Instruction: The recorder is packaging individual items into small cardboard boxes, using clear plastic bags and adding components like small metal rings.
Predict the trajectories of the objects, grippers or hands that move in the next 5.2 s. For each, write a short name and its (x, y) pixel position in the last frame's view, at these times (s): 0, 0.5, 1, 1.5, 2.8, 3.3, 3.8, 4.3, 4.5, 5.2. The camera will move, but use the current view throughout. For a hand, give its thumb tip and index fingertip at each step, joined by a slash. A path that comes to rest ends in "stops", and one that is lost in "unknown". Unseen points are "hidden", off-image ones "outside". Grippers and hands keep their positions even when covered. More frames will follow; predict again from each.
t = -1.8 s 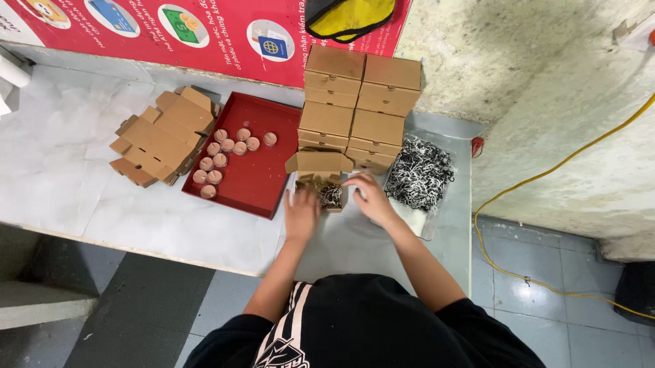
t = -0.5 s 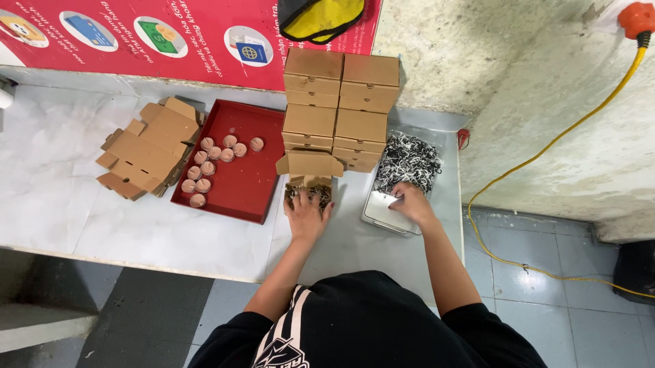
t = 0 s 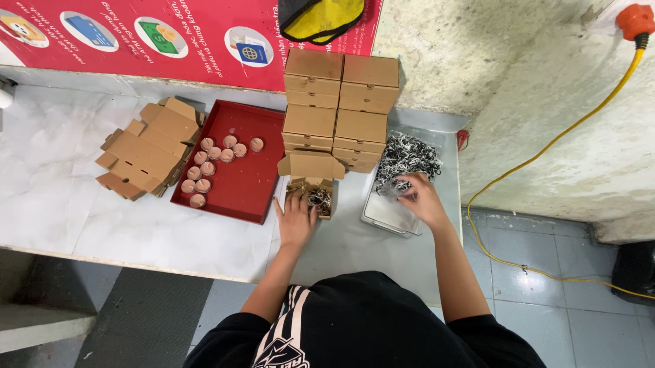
small clear plastic bag: (389, 192) (391, 195) (380, 186) (310, 188) (248, 175) (250, 177) (232, 182) (231, 181) (221, 178) (192, 169)
left hand: (315, 208)/(304, 193) (288, 192)/(286, 190) (325, 197)/(323, 181) (303, 192)/(305, 185) (225, 170)/(225, 153) (244, 178)/(243, 164) (234, 186)/(230, 163) (221, 187)/(218, 182) (201, 174)/(199, 172) (184, 180)/(189, 172)
right hand: (399, 200)/(397, 183) (403, 194)/(403, 189) (394, 183)/(391, 179) (316, 202)/(313, 187) (258, 187)/(263, 188) (278, 187)/(253, 168) (240, 192)/(243, 183) (235, 189)/(235, 182) (246, 196)/(247, 190) (253, 154)/(261, 141)

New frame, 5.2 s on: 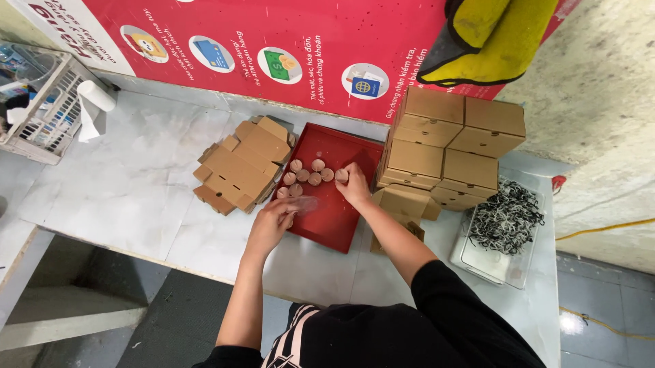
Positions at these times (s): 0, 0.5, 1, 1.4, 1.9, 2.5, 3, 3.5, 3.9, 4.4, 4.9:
small brown cardboard box: (401, 219) (401, 219) (401, 219) (401, 219) (401, 219) (401, 219) (397, 228) (404, 214) (414, 199) (421, 211) (414, 205)
small clear plastic bag: (301, 205) (348, 214) (398, 233) (422, 243) (415, 212) (403, 225) (392, 236) (399, 223) (409, 211) (417, 221) (410, 212)
round pink tealight candle: (342, 176) (383, 185) (407, 231) (431, 246) (424, 219) (408, 232) (396, 242) (405, 234) (422, 224) (432, 232) (421, 221)
left hand: (292, 215)/(297, 208) (327, 222)/(334, 214) (388, 241)/(393, 234) (407, 230)/(411, 223) (389, 210)/(391, 205) (381, 226)/(380, 223) (371, 241)/(367, 225) (358, 227)/(361, 216) (373, 215)/(376, 190) (409, 258)/(390, 197) (396, 243)/(363, 189)
right hand: (337, 183)/(347, 171) (381, 196)/(385, 173) (409, 228)/(400, 215) (424, 222)/(413, 212) (439, 223)/(433, 219) (422, 235)/(421, 233) (408, 247)/(425, 229) (439, 218)/(432, 208) (445, 200)/(442, 184) (457, 198)/(444, 198) (468, 204)/(463, 181)

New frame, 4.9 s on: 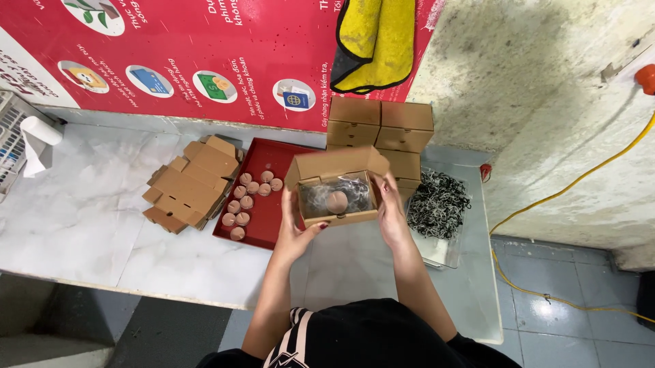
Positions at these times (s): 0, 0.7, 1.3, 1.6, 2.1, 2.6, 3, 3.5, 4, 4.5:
small brown cardboard box: (337, 190) (337, 193) (338, 197) (351, 164) (349, 153) (348, 152) (348, 146) stops
foldable brown cardboard box blank: (191, 184) (191, 184) (191, 184) (191, 184) (191, 184) (191, 184) (191, 184) (186, 176) (181, 170) (178, 167)
left hand: (325, 226)/(291, 180) (323, 211)/(300, 178) (312, 201)/(307, 189) (337, 178)/(322, 153) (333, 159)/(321, 144) (335, 158)/(322, 140) (257, 185)/(254, 175) (204, 209)/(203, 208) (190, 197)/(188, 200) (192, 194)/(193, 184)
right hand: (385, 186)/(382, 166) (369, 201)/(375, 182) (355, 219)/(357, 197) (357, 190)/(366, 163) (358, 172)/(365, 152) (360, 170)/(367, 155) (303, 187)/(302, 179) (222, 210)/(214, 198) (208, 211)/(205, 194) (198, 189)/(210, 175)

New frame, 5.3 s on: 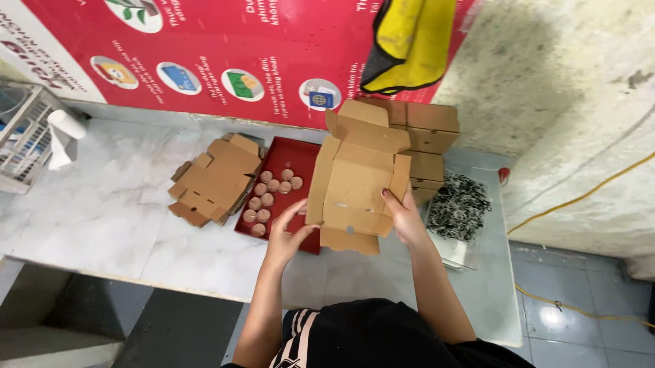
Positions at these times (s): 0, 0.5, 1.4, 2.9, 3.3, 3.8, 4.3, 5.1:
foldable brown cardboard box blank: (358, 182) (382, 212) (397, 213) (391, 192) (386, 220) (354, 218) (361, 218) (361, 218)
left hand: (313, 225)/(306, 196) (362, 228)/(342, 179) (385, 249)/(361, 183) (368, 207)/(365, 195) (361, 211)/(366, 205) (339, 221)/(342, 223) (354, 226)/(338, 214) (442, 233)/(447, 218)
right hand: (385, 190)/(392, 170) (418, 240)/(417, 185) (428, 231)/(419, 192) (416, 212)/(415, 200) (409, 210)/(402, 207) (440, 221)/(446, 212) (457, 214)/(460, 205) (443, 182)/(446, 181)

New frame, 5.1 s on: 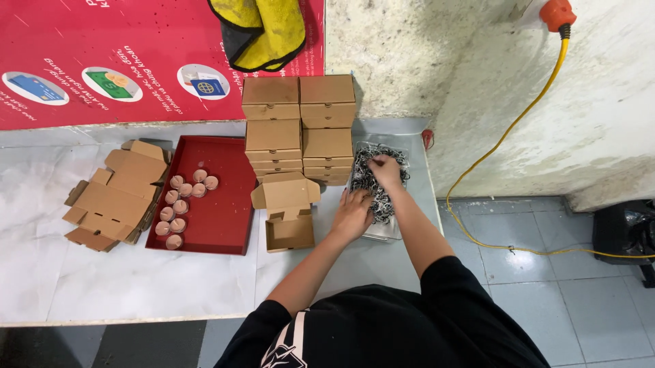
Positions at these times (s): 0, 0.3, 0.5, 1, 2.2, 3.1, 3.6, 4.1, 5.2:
small bunch of black paper shreds: hidden hidden hidden hidden (382, 195) (387, 194) (388, 195) (350, 206) (298, 237)
left hand: (370, 215)/(372, 198) (378, 203)/(379, 175) (376, 199)/(376, 184) (374, 178)/(373, 175) (371, 198)/(373, 192) (378, 193)/(378, 191) (369, 207)/(368, 209) (359, 217)/(356, 205) (299, 253)/(296, 251)
right hand: (369, 161)/(374, 158) (380, 164)/(380, 166) (391, 166)/(389, 167) (399, 171)/(397, 172) (392, 187)/(389, 182) (395, 181)/(393, 176) (406, 176)/(404, 169) (354, 192)/(349, 187) (302, 228)/(297, 226)

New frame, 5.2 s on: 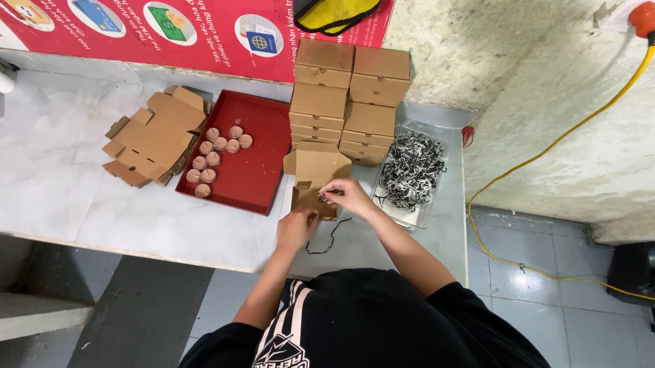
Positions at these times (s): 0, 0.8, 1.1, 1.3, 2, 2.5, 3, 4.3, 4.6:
single black paper strand: (331, 239) (331, 239) (346, 227) (346, 225) (315, 190) (335, 177) hidden hidden hidden
left hand: (318, 219)/(316, 216) (334, 229)/(331, 226) (343, 232)/(340, 233) (344, 227)/(340, 228) (303, 191)/(305, 186) (321, 177)/(322, 172) (309, 204)/(309, 199) (408, 187)/(400, 174) (402, 177)/(409, 153)
right hand: (325, 195)/(320, 192) (364, 195)/(359, 191) (349, 225)/(345, 216) (349, 227)/(349, 224) (390, 186)/(389, 181) (328, 199)/(328, 187) (356, 186)/(354, 176) (416, 164)/(424, 152) (412, 177)/(412, 166)

